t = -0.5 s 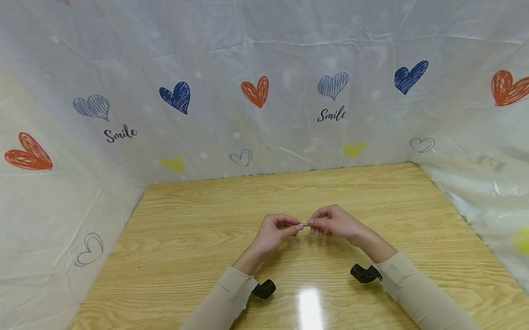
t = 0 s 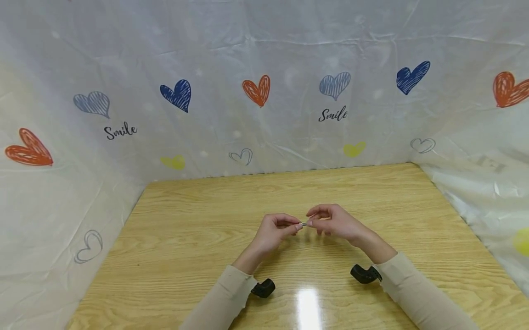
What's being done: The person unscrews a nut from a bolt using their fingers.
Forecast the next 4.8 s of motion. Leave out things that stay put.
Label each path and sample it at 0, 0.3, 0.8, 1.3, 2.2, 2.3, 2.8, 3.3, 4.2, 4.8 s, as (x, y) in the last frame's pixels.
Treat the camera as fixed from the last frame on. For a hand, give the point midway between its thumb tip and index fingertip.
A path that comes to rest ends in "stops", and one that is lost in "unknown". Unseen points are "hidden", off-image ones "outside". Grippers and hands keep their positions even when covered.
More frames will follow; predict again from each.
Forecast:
right hand: (291, 218) (292, 223) (293, 223) (293, 222) (294, 223) (294, 224) (293, 221) (294, 223) (297, 218) (301, 224)

